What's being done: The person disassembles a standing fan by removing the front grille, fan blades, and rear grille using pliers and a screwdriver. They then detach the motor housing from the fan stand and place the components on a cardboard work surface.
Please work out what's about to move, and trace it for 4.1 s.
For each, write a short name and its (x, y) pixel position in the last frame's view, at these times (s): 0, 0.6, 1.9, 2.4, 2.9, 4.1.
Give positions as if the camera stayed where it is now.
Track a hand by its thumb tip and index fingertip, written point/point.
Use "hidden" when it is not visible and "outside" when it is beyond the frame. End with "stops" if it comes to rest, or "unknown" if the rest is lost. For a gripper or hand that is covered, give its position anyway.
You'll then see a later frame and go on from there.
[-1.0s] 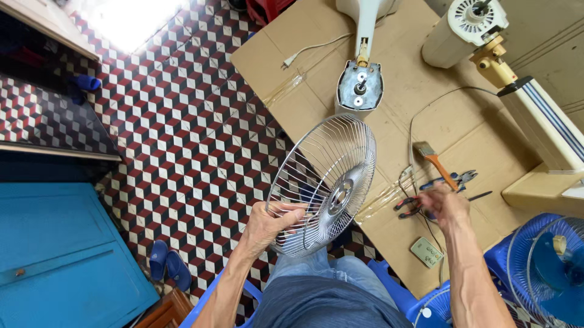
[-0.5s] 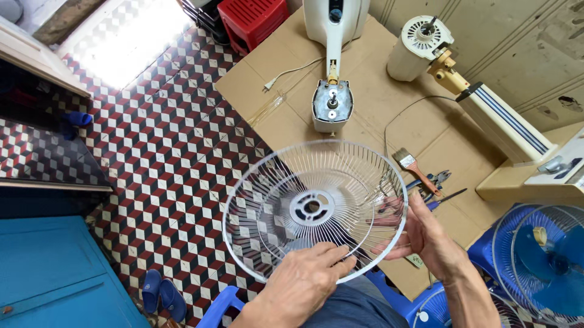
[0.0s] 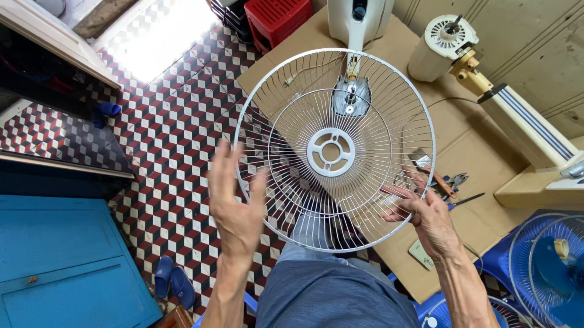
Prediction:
round white wire fan grille: (332, 151) (344, 103) (340, 105) stops
left hand: (270, 177)/(242, 147) (270, 88)/(278, 90) (287, 92)/(288, 93) (289, 94)/(290, 94) stops
right hand: (406, 203)/(407, 168) (421, 129)/(428, 114) (401, 129)/(407, 117) stops

